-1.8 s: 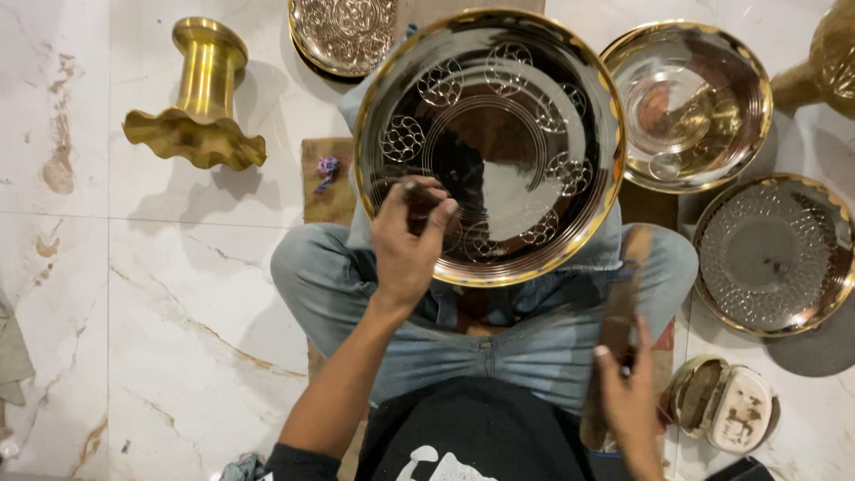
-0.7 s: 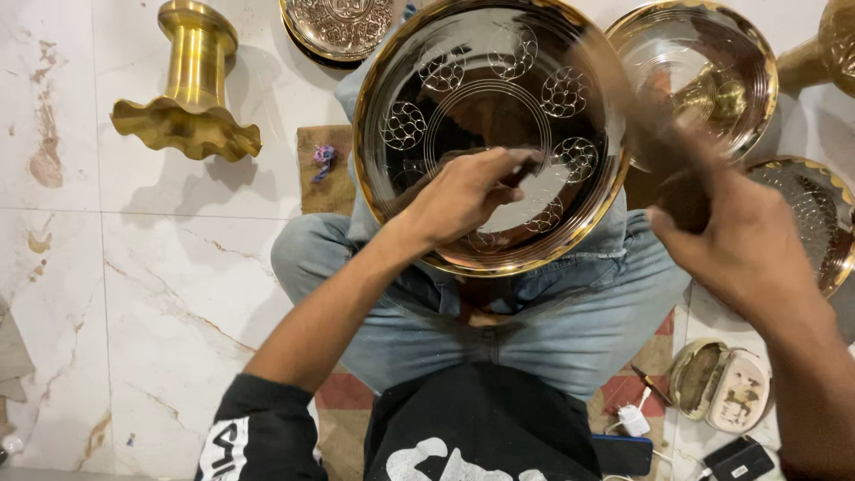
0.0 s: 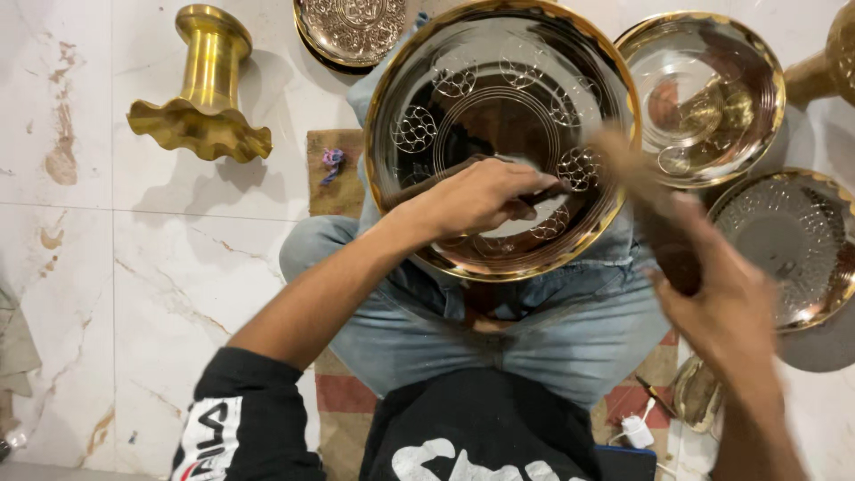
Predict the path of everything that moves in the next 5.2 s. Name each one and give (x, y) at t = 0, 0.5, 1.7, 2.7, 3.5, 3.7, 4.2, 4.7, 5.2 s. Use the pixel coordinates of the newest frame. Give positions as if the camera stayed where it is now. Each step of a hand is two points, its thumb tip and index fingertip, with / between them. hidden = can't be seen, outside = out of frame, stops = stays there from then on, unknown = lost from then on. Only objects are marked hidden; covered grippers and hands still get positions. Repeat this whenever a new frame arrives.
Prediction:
flat wooden mallet stick: (664, 227) (639, 279) (541, 188) (635, 161) (658, 291) (671, 260) (631, 216) (584, 155) (583, 144)
small metal chisel: (537, 195) (527, 187) hidden (505, 179) (534, 177) (530, 187) (519, 187) (462, 190) (468, 190)
left hand: (530, 215)/(560, 183) (518, 211)/(549, 165) (475, 212)/(459, 197) (512, 200)/(515, 158) (522, 200)/(552, 151) (522, 211)/(555, 167) (500, 205)/(540, 169) (476, 205)/(465, 182) (486, 204)/(471, 179)
right hand: (651, 276)/(681, 209) (605, 308)/(672, 249) (558, 196)/(460, 158) (664, 209)/(634, 120) (609, 310)/(688, 268) (628, 294)/(689, 249) (623, 249)/(641, 201) (657, 200)/(550, 151) (646, 161)/(560, 121)

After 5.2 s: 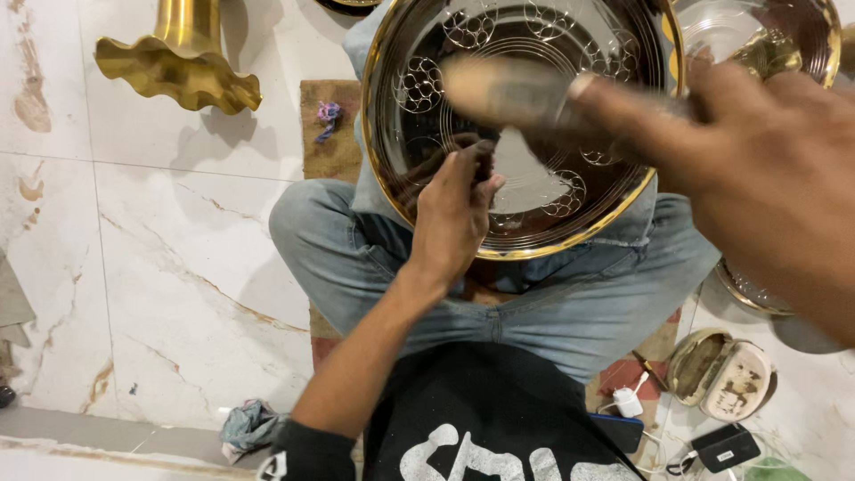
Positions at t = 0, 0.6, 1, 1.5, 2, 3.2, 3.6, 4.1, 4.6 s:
flat wooden mallet stick: (615, 123) (719, 209) (682, 267) (663, 167) (595, 146) (590, 130) (647, 152) (614, 238) (625, 267)
small metal chisel: (481, 163) (543, 190) (525, 147) (517, 157) (465, 166) (479, 169) (510, 167) (537, 186) (524, 164)
left hand: (499, 180)/(485, 152) (520, 209)/(557, 176) (527, 181)/(541, 127) (512, 182)/(525, 135) (482, 176)/(468, 157) (492, 184)/(478, 177) (499, 194)/(509, 169) (524, 215)/(552, 186) (527, 182)/(556, 158)
right hand: (682, 147)/(592, 96) (655, 242)/(735, 188) (628, 294)/(720, 247) (650, 217)/(687, 149) (662, 189)/(584, 132) (664, 196)/(572, 98) (646, 201)/(675, 99) (610, 277)/(640, 219) (606, 292)/(663, 256)

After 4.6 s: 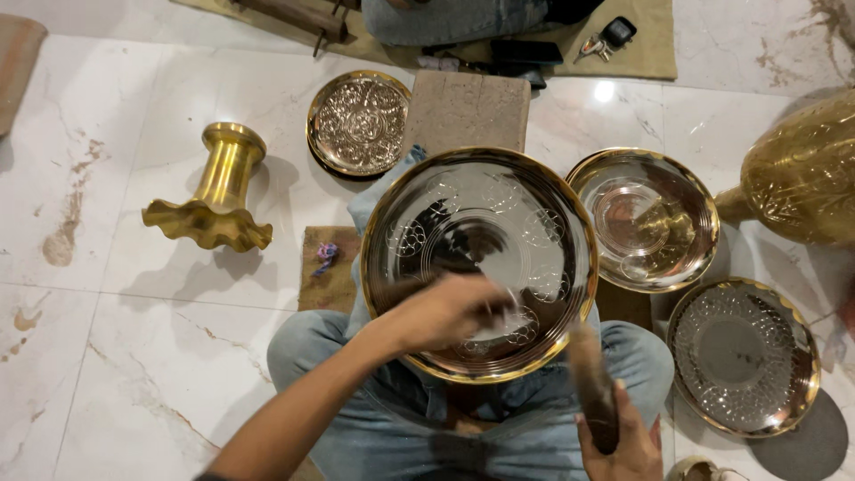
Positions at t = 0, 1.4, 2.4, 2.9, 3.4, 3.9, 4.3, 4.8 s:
flat wooden mallet stick: (594, 398) (582, 399) (632, 252) (549, 287) (563, 320) (554, 329) (669, 438) (649, 464)
small metal chisel: (492, 310) (408, 269) (464, 302) (447, 307) (431, 313) (414, 318) (502, 321) (543, 369)
left hand: (495, 324)/(517, 305) (435, 279)/(426, 262) (468, 326)/(472, 289) (448, 321)/(451, 292) (436, 338)/(420, 328) (439, 318)/(420, 307) (517, 346)/(527, 309) (518, 380)/(561, 372)
right hand: (583, 424)/(624, 387) (543, 420)/(590, 375) (588, 308)/(634, 236) (613, 312)/(554, 270) (535, 325)/(448, 277) (556, 377)/(571, 293) (598, 446)/(643, 427) (599, 479)/(647, 451)

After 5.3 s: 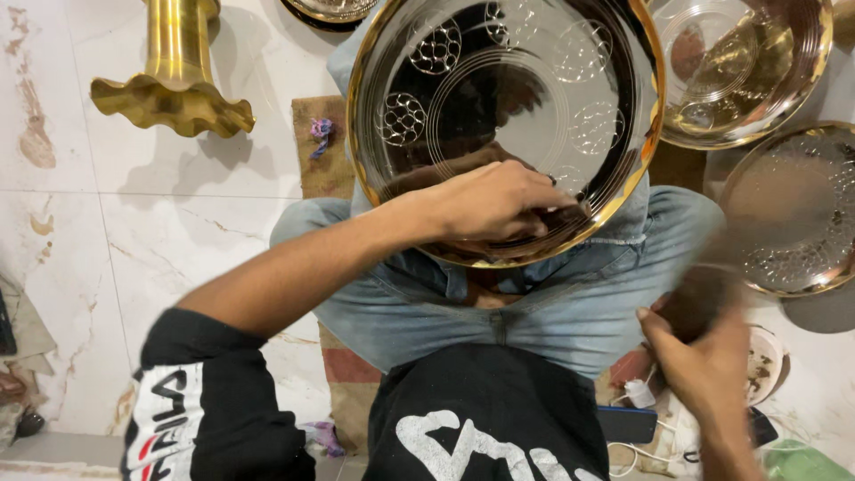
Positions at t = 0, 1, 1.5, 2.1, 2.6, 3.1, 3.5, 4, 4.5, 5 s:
flat wooden mallet stick: (708, 281) (571, 128) (699, 175) (662, 331) (691, 314) (706, 241) (642, 155) (580, 133) (677, 159) (704, 289)
small metal chisel: (558, 211) (477, 194) (541, 196) (559, 256) (578, 233) (556, 207) (474, 204) (468, 210) (526, 189) (566, 232)
left hand: (541, 233)/(579, 204) (501, 203)/(481, 178) (539, 218)/(549, 187) (535, 262)/(578, 259) (552, 253)/(606, 231) (536, 226)/(565, 197) (503, 210)/(477, 186) (494, 207)/(465, 185) (515, 210)/(537, 172) (546, 256)/(582, 226)
right hand: (636, 319)/(678, 270) (662, 173)/(568, 96) (679, 234)/(722, 146) (603, 329)/(653, 315) (624, 315)/(734, 288) (650, 269)/(714, 220) (656, 208)/(652, 113) (613, 156)/(574, 102) (683, 213)/(679, 125) (630, 295)/(690, 276)

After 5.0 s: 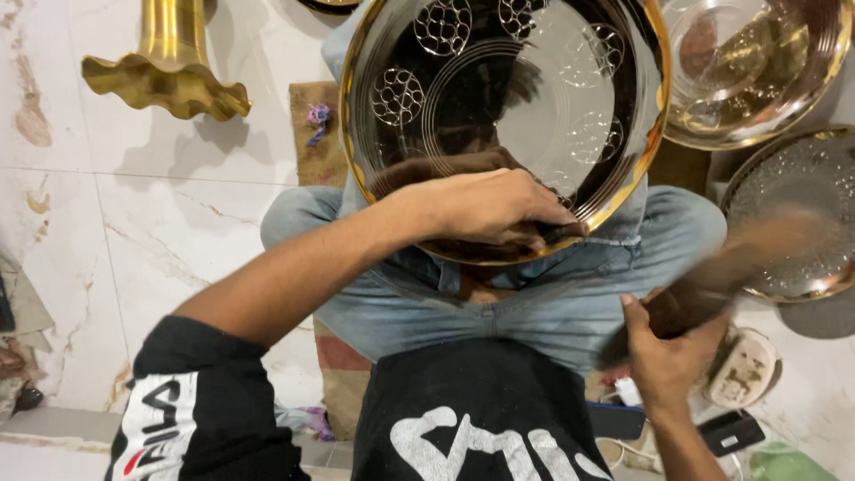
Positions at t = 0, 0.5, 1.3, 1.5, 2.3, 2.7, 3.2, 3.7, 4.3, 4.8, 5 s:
flat wooden mallet stick: (701, 291) (673, 279) (693, 133) (627, 141) (616, 138) (690, 203) (660, 268) (681, 294) (667, 263) (618, 154) (610, 159)
small metal chisel: (561, 228) (572, 210) (509, 180) (461, 192) (488, 191) (548, 193) (556, 209) (548, 184) (568, 205) (494, 177) (491, 189)
left hand: (540, 252)/(578, 223) (550, 237)/(594, 203) (509, 199)/(522, 160) (491, 193)/(467, 170) (508, 198)/(493, 172) (547, 219)/(566, 177) (544, 240)/(574, 213) (556, 199)/(585, 173) (545, 229)/(590, 198) (499, 196)/(498, 157) (499, 200)/(501, 162)
right hand: (625, 295)/(687, 278) (631, 306)/(707, 261) (680, 215)/(667, 139) (682, 188)/(636, 97) (672, 163)/(584, 86) (674, 240)/(712, 154) (644, 303)/(701, 264) (620, 312)/(685, 286) (653, 289)/(733, 249) (672, 175)/(612, 91) (684, 176)/(598, 91)

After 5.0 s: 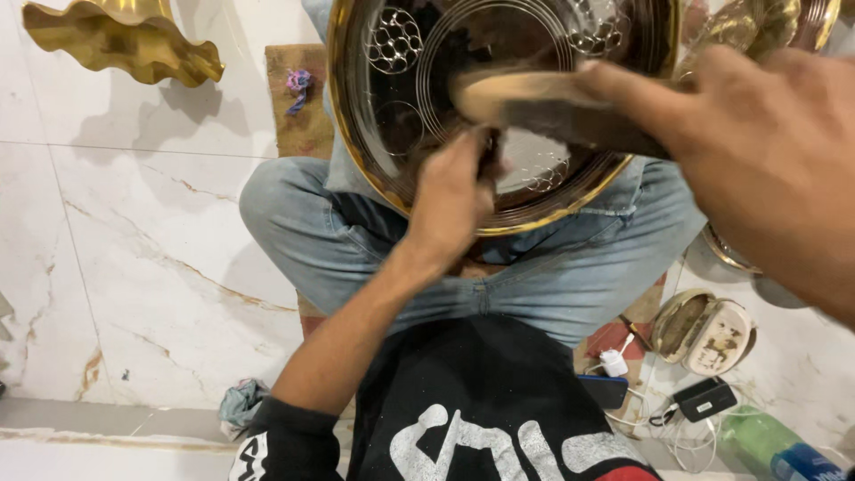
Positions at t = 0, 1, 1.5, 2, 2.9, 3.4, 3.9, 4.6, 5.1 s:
flat wooden mallet stick: (615, 115) (592, 107) (671, 137) (726, 247) (678, 152) (552, 119) (564, 117) (636, 115) (711, 101)
small metal chisel: (486, 154) (478, 160) (538, 137) (566, 142) (528, 125) (457, 164) (455, 159) (482, 145) (519, 133)
left hand: (494, 166)/(498, 124) (504, 153)/(490, 140) (523, 161)/(548, 125) (544, 168)/(585, 129) (513, 143)/(544, 104) (484, 162)/(464, 158) (484, 157)/(461, 153) (501, 142)/(488, 131) (523, 156)/(523, 130)
right hand: (688, 132)/(606, 40) (673, 134)/(570, 45) (695, 187)/(700, 87) (659, 238)/(754, 217) (709, 243)/(706, 126) (643, 137)/(542, 74) (651, 136)/(563, 69) (680, 123)/(620, 49) (680, 157)/(695, 63)

